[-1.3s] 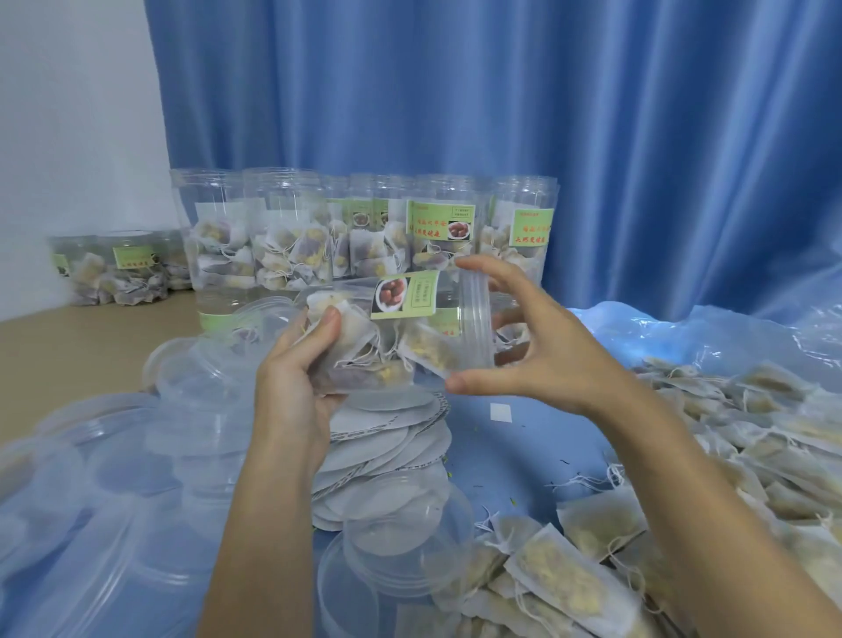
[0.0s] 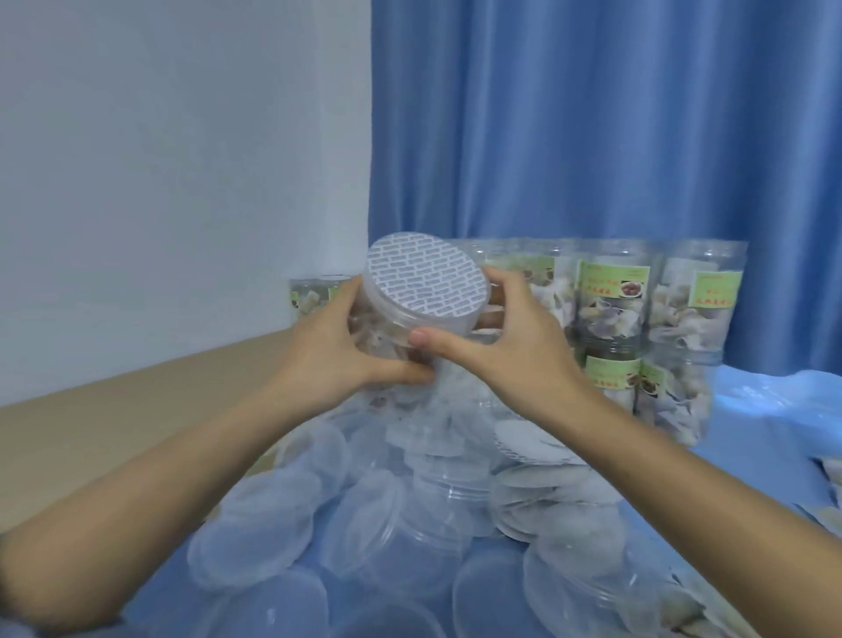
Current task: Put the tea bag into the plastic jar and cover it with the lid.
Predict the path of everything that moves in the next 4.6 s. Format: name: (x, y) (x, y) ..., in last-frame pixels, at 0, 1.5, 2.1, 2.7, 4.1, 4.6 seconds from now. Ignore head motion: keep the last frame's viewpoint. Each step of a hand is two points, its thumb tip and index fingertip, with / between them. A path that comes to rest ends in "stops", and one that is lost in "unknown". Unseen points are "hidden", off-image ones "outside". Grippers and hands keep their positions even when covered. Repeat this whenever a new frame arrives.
clear plastic jar with green label: (410, 329) (370, 307) stops
clear lid with printed liner: (425, 279) (370, 283) stops
clear plastic jar with green label: hidden (533, 361) (533, 361) (536, 360) (673, 430) (673, 430)
white tea bag: hidden hidden hidden hidden (701, 585) (688, 346)
left hand: (435, 378)/(398, 283) (336, 353)/(338, 329) (584, 376)/(583, 363) (557, 370)/(554, 361) (590, 390)/(595, 384) (563, 381)/(563, 372)
right hand: (410, 341)/(460, 264) (321, 325)/(334, 306) (575, 353)/(565, 343) (548, 374)/(545, 353) (682, 573)/(657, 553) (696, 336)/(691, 328)

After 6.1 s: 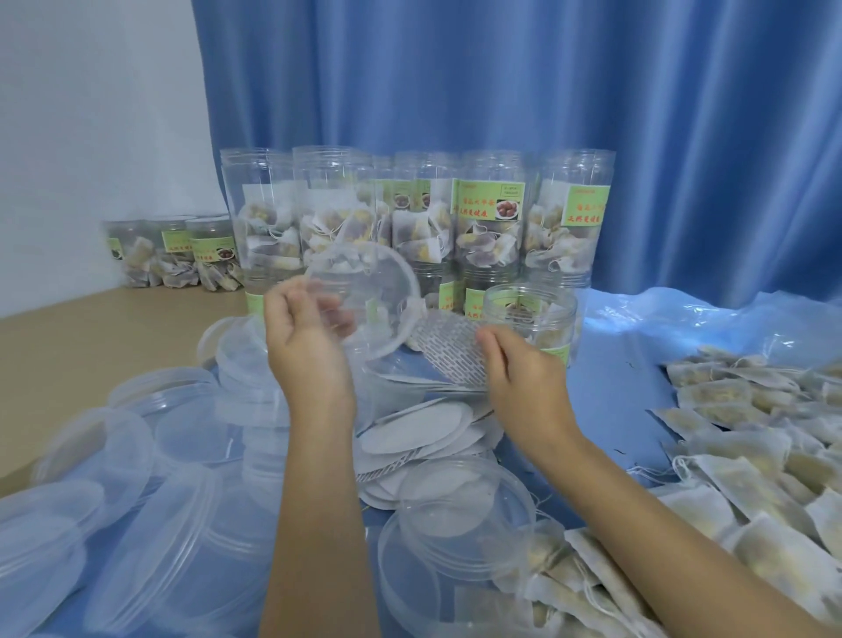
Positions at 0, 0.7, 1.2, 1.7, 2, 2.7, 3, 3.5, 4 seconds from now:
clear plastic jar with green label: (533, 335) (533, 335) (533, 335) (533, 335) (515, 361) (533, 261) (454, 294) (435, 311) (435, 276)
clear plastic lid: (362, 301) (435, 306) (450, 307) (531, 283) (524, 301) (607, 231) (521, 286) (516, 303) (507, 250)
round white printed seal liner: (451, 347) (434, 307) (449, 308) (529, 281) (521, 300) (605, 232) (518, 288) (514, 304) (505, 252)
left hand: (291, 289)/(318, 283) (362, 276)/(391, 274) (431, 270)/(454, 248) (393, 278)/(410, 287) (382, 284)/(402, 290) (411, 250)/(410, 267) (368, 274)/(387, 282) (369, 298)/(383, 297) (356, 261)/(386, 264)
right hand: (484, 332)/(470, 341) (452, 310)/(447, 280) (407, 356)/(441, 242) (497, 295)/(498, 264) (485, 325)/(491, 273) (568, 229)/(601, 163) (529, 311)/(510, 225) (501, 370)/(489, 232) (464, 321)/(504, 209)

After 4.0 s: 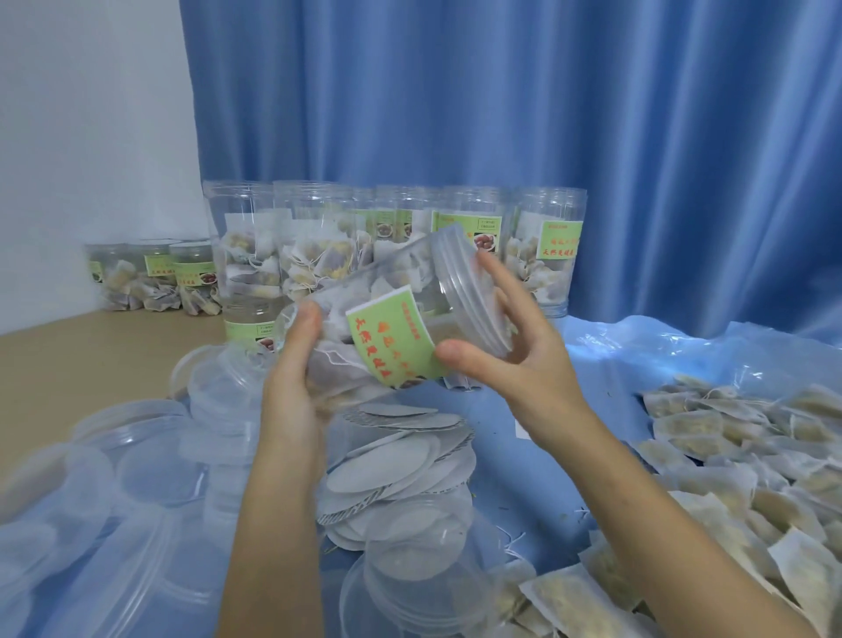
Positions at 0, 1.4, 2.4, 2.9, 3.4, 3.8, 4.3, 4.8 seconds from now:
clear plastic jar with green label: (395, 322) outside (85, 243) hidden hidden hidden hidden hidden
clear plastic lid: (472, 292) outside (73, 206) hidden hidden hidden hidden hidden
round white printed seal liner: (472, 292) outside hidden hidden hidden hidden hidden hidden
clear plastic jar with green label: (316, 241) (316, 241) (316, 241) (316, 241) (318, 237) (330, 238) (512, 317) (535, 421)
left hand: (324, 301)/(358, 300) outside (141, 327)/(159, 284) (428, 292)/(397, 270) (326, 223)/(252, 209) (346, 241)/(272, 213) (541, 315)/(477, 276) (553, 431)/(494, 380)
right hand: (431, 361)/(472, 250) outside (146, 319)/(91, 263) (420, 295)/(410, 245) (300, 241)/(376, 215) (322, 258)/(370, 206) (506, 330)/(528, 268) (530, 435)/(560, 376)

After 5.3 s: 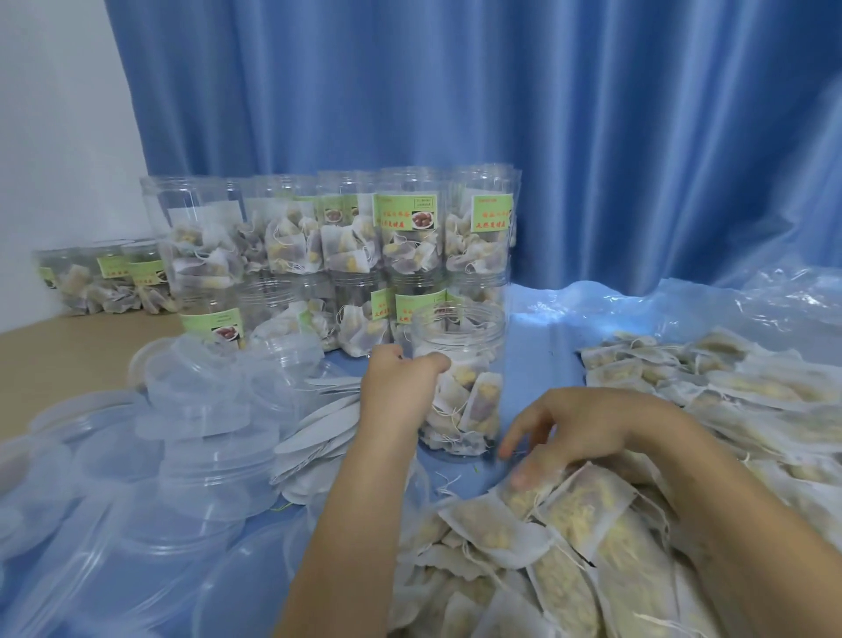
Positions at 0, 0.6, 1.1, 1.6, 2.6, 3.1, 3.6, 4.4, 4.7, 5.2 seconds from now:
clear plastic jar with green label: (459, 381) (423, 387) (423, 387) (423, 387) (423, 387) (423, 387) (423, 387) (423, 387) (423, 387) (439, 390)
white tea bag: (529, 489) (459, 273) hidden hidden hidden hidden hidden hidden hidden hidden
clear plastic lid: hidden hidden hidden hidden (277, 354) (271, 361) (323, 344) (382, 314) (457, 322) (459, 325)
round white printed seal liner: hidden hidden (346, 389) (351, 376) (361, 318) (351, 318) (324, 344) (382, 316) (457, 319) (454, 326)
left hand: (442, 356)/(419, 353) (386, 347)/(369, 339) (318, 366)/(321, 353) (278, 380)/(270, 367) (253, 327)/(254, 347) (279, 346)/(293, 350) (281, 324)/(318, 333) (355, 332)/(375, 328) (356, 339)/(361, 326) (353, 338)/(361, 329)
right hand: (501, 486)/(508, 472) (463, 266)/(456, 255) (338, 409)/(339, 385) (341, 429)/(357, 400) (402, 325)/(387, 336) (391, 334)/(367, 329) (330, 357)/(309, 359) (352, 352)/(377, 260) (407, 313)/(406, 300) (414, 345)/(409, 291)

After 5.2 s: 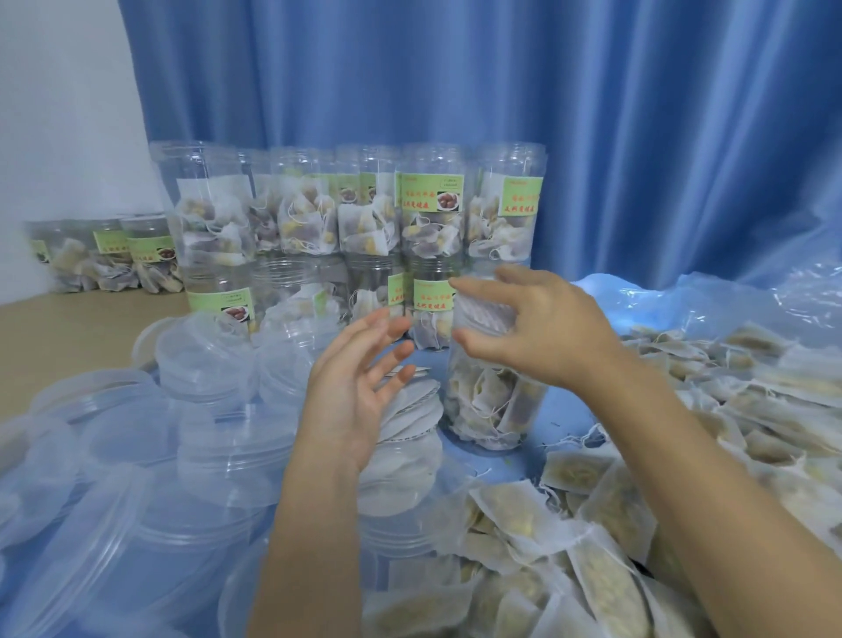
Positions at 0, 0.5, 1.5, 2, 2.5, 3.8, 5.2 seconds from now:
clear plastic jar with green label: (500, 375) (493, 291) (373, 345) (379, 334) (406, 321) outside (165, 250)
clear plastic lid: (500, 309) (564, 237) (459, 319) (459, 300) (488, 283) outside (157, 217)
round white printed seal liner: (493, 310) (581, 231) (462, 314) (455, 293) (492, 275) outside hidden
left hand: (387, 319)/(394, 310) (396, 280)/(416, 284) (283, 318)/(321, 316) (290, 322)/(332, 304) (328, 296)/(357, 292) outside outside
right hand: (453, 329)/(444, 272) (549, 203)/(544, 157) (477, 392)/(437, 254) (413, 355)/(413, 222) (471, 287)/(479, 208) outside outside

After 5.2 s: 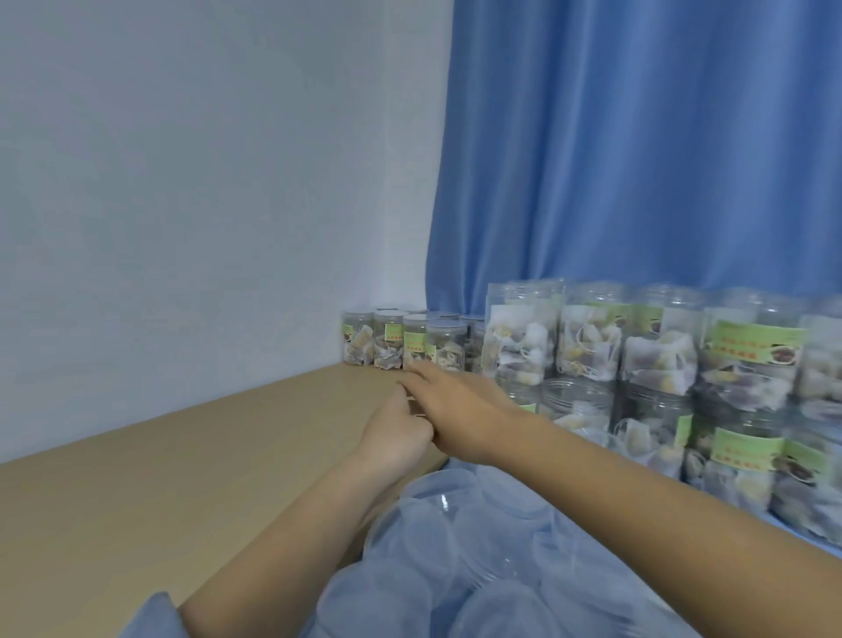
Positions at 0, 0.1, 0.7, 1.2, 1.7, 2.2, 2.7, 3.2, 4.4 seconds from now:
clear plastic jar with green label: (576, 410) (576, 410) (576, 410) (575, 423) (639, 366) outside outside outside outside
left hand: (419, 428)/(427, 395) (457, 433)/(468, 397) (706, 429)/(701, 395) (580, 414)/(557, 390) (650, 401)/(610, 347) outside outside/(772, 504) outside/(782, 508) (646, 519)/(653, 491)
right hand: (421, 410)/(394, 377) (460, 402)/(432, 367) (692, 399)/(677, 370) (570, 408)/(576, 402) (657, 371)/(659, 365) outside outside outside (694, 582)/(664, 531)

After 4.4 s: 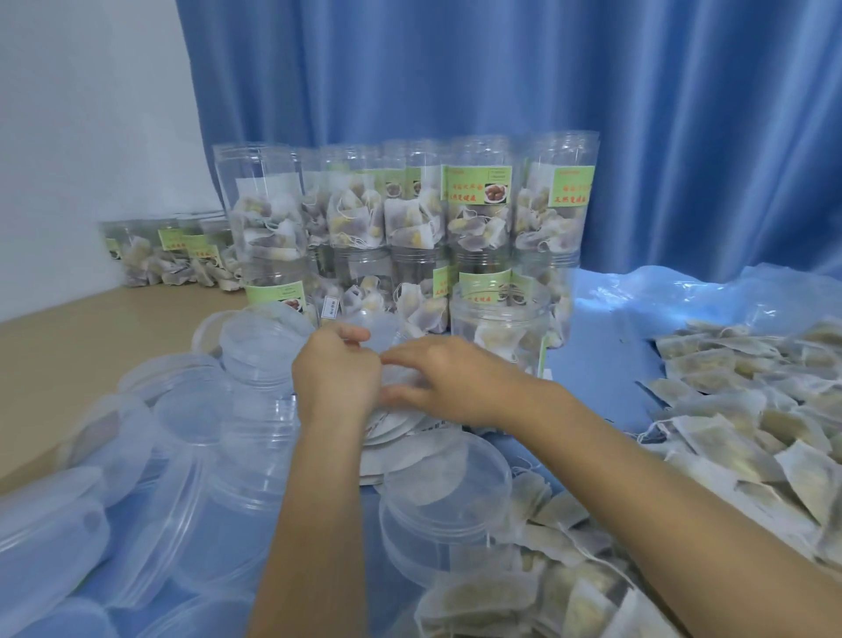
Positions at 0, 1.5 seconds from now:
round white printed seal liner: (397, 378) (418, 307)
left hand: (346, 352)/(361, 328) (363, 246)/(392, 273)
right hand: (373, 392)/(370, 360) (417, 284)/(431, 266)

